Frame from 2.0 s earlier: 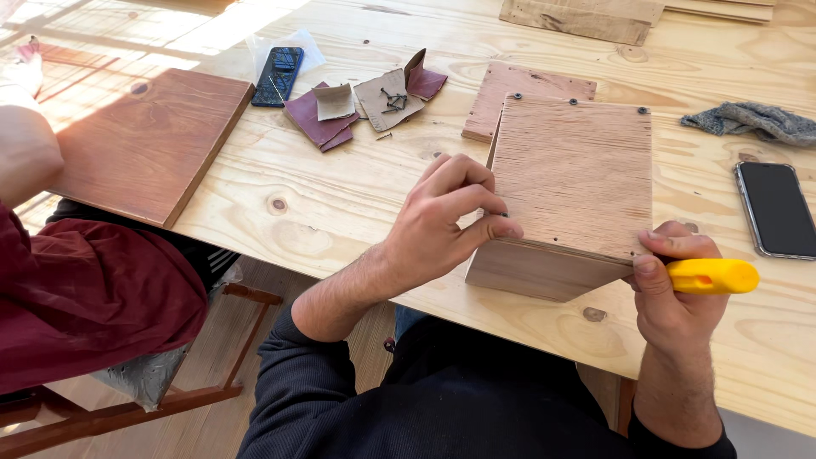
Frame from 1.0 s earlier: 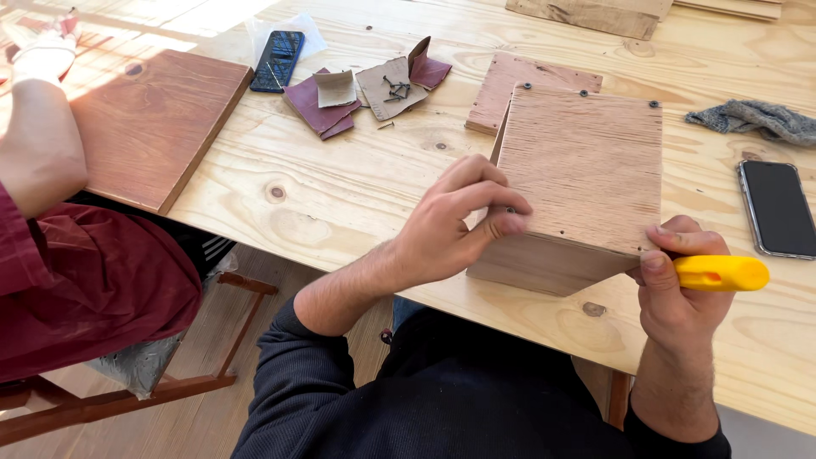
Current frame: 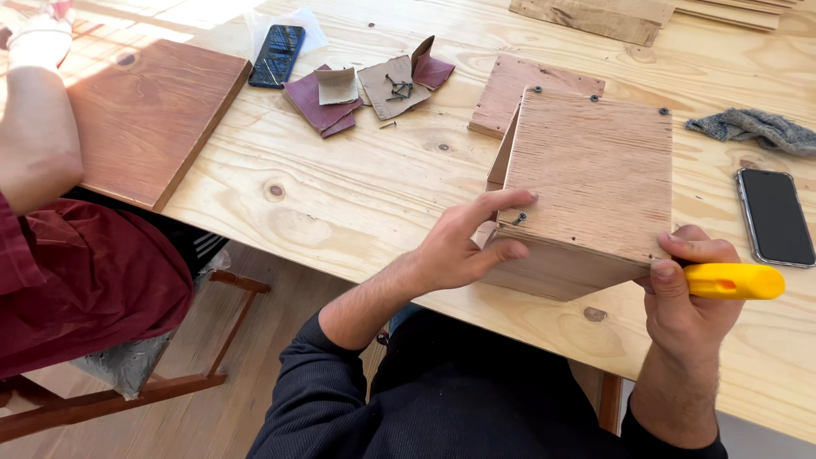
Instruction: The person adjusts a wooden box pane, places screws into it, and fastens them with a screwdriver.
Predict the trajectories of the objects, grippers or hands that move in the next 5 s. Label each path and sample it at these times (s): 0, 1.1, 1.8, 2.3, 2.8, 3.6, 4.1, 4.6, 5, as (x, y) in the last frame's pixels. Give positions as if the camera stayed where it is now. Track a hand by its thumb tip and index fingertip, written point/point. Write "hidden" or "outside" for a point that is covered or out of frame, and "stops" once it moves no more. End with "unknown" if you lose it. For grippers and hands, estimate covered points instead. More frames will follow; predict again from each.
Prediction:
yellow-handled screwdriver: (729, 280) (737, 273) (737, 270) (747, 262) (803, 203) (685, 97) (603, 98) (655, 97) (646, 88)
left hand: (521, 248)/(521, 194) (544, 251)/(525, 204) (550, 254)/(526, 205) stops
right hand: (662, 263)/(671, 250) (670, 259)/(678, 242) (670, 257)/(678, 238) (684, 246)/(694, 226) outside (642, 64)/(625, 121) (679, 36)/outside (751, 43)/(744, 56) unknown

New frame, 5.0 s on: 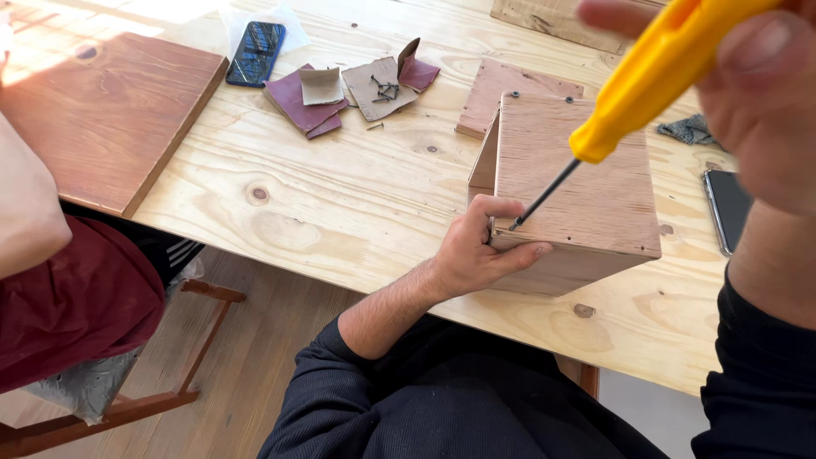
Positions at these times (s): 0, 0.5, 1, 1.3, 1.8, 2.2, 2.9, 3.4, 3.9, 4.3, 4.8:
yellow-handled screwdriver: (642, 96) (642, 75) (663, 130) (673, 123) (667, 108) (661, 98) (650, 108) (648, 81) (647, 112) (634, 109) (637, 104)

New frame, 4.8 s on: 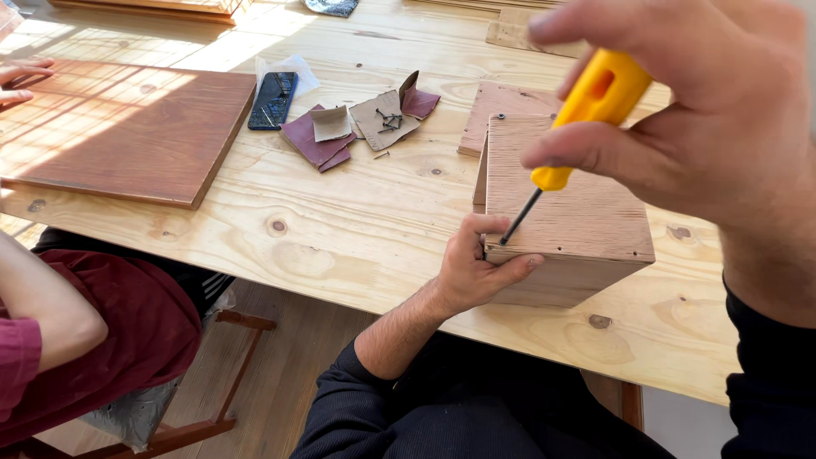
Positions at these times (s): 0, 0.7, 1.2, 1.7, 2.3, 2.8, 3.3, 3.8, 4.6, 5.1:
yellow-handled screwdriver: (580, 121) (572, 127) (578, 147) (582, 138) (580, 128) (566, 137) (580, 112) (595, 126) (742, 228) (685, 227)
left hand: (533, 261)/(500, 227) (534, 263)/(502, 227) (534, 264)/(501, 227) (534, 264)/(502, 226) (534, 265)/(499, 227) (535, 264)/(500, 226) (536, 265)/(501, 228) (537, 265)/(502, 227) (504, 274)/(485, 205) (378, 125)/(382, 118)
right hand: (552, 144)/(546, 36) (545, 158)/(545, 52) (573, 150)/(538, 51) (601, 123)/(557, 42) (603, 107)/(576, 38) (557, 164)/(588, 50) (564, 133)/(625, 42) (576, 124)/(653, 42) (745, 129)/(742, 126) (656, 252)/(671, 178)

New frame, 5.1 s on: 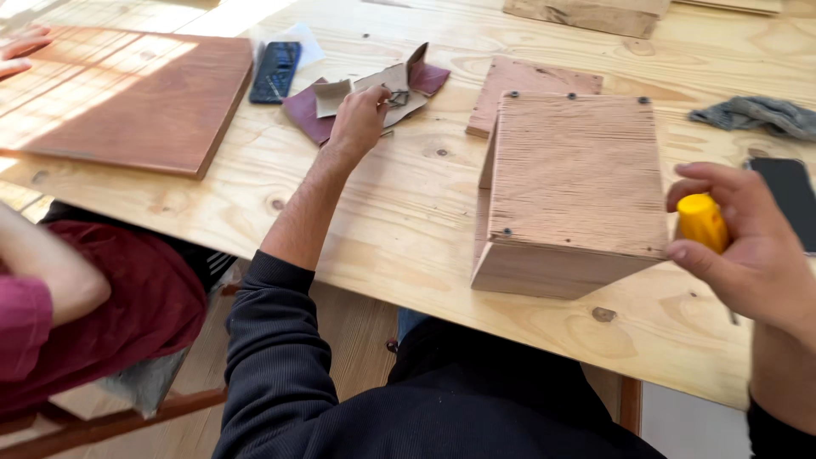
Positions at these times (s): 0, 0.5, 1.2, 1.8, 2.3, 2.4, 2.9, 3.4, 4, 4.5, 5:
plywood box: (571, 191) (574, 192) (575, 184) (581, 178) (580, 175) (580, 175) (582, 177) (581, 173) stops
yellow-handled screwdriver: (702, 227) (678, 268) (665, 272) (667, 273) (667, 272) (667, 272) (670, 277) (667, 273) (673, 277) stops
left hand: (385, 104)/(389, 97) (388, 101)/(393, 99) (665, 236)/(684, 229) (670, 252)/(674, 245) (190, 156)/(213, 151) (210, 156)/(231, 152) (679, 248)/(676, 253) (678, 247)/(654, 242) (661, 240)/(669, 259) (658, 266)/(665, 266) (80, 171)/(93, 161)
right hand: (668, 252)/(692, 173) (631, 277)/(649, 235) (630, 272)/(645, 247) (629, 274)/(640, 245) (631, 272)/(640, 246) (629, 273)/(639, 245) (632, 274)/(638, 253) (630, 274)/(638, 244) (631, 273)/(641, 249) (634, 276)/(643, 259) (636, 273)/(649, 264)

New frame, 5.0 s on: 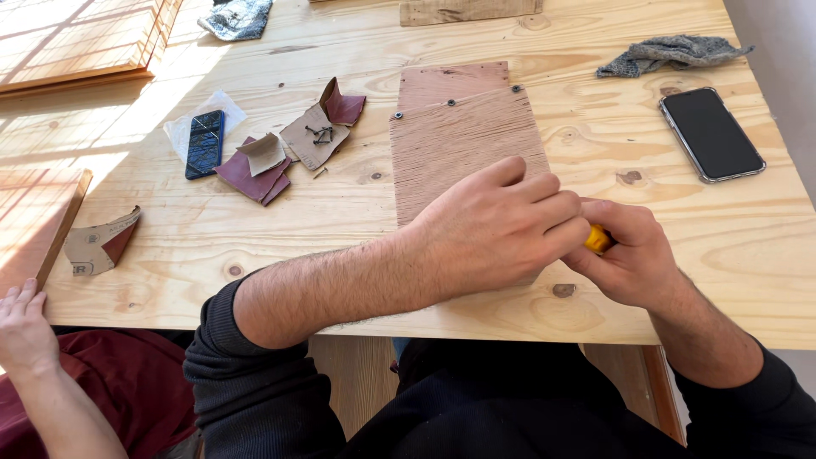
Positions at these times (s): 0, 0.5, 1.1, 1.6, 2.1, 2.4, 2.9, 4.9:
plywood box: (472, 163) (473, 168) (480, 187) (454, 176) (421, 175) (424, 171) stops
yellow-handled screwdriver: (595, 238) (598, 239) (595, 238) (553, 247) (487, 242) (557, 175) (516, 172) (490, 124)
left hand: (33, 292)/(44, 278) (268, 237)/(276, 230) (409, 270)/(381, 224) (392, 234)/(397, 219) (477, 268)/(361, 218) (460, 226)/(392, 202) (452, 229)/(418, 206) (463, 235)/(428, 210)
right hand: (559, 243)/(568, 231) (561, 243)/(562, 219) (565, 246)/(563, 207) (524, 257)/(512, 214) (470, 252)/(443, 218) (539, 200)/(513, 156) (517, 126)/(507, 63) (448, 156)/(441, 136)

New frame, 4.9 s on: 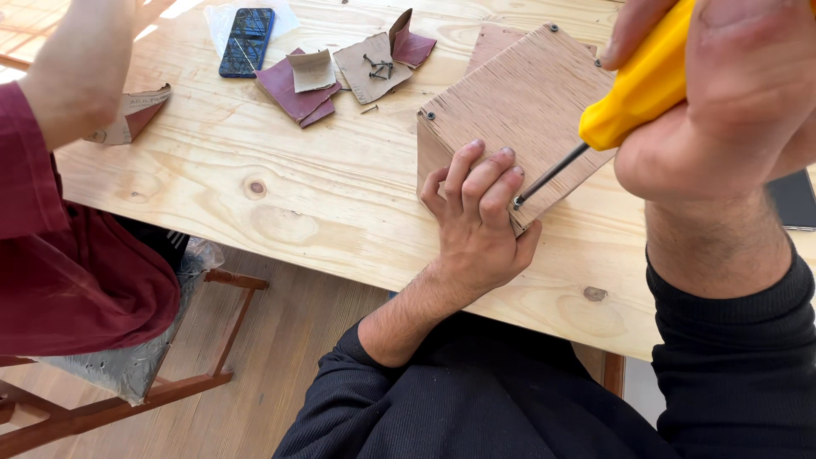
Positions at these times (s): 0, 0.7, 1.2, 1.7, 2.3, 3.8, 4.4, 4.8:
yellow-handled screwdriver: (631, 99) (601, 56) (618, 71) (607, 72) (640, 74) (629, 67) (651, 50) (617, 63)
right hand: (565, 124)/(567, 100) (665, 51)/outside (655, 21)/outside (640, 65)/outside (542, 105)/outside (720, 20)/outside (569, 61)/outside (612, 12)/outside

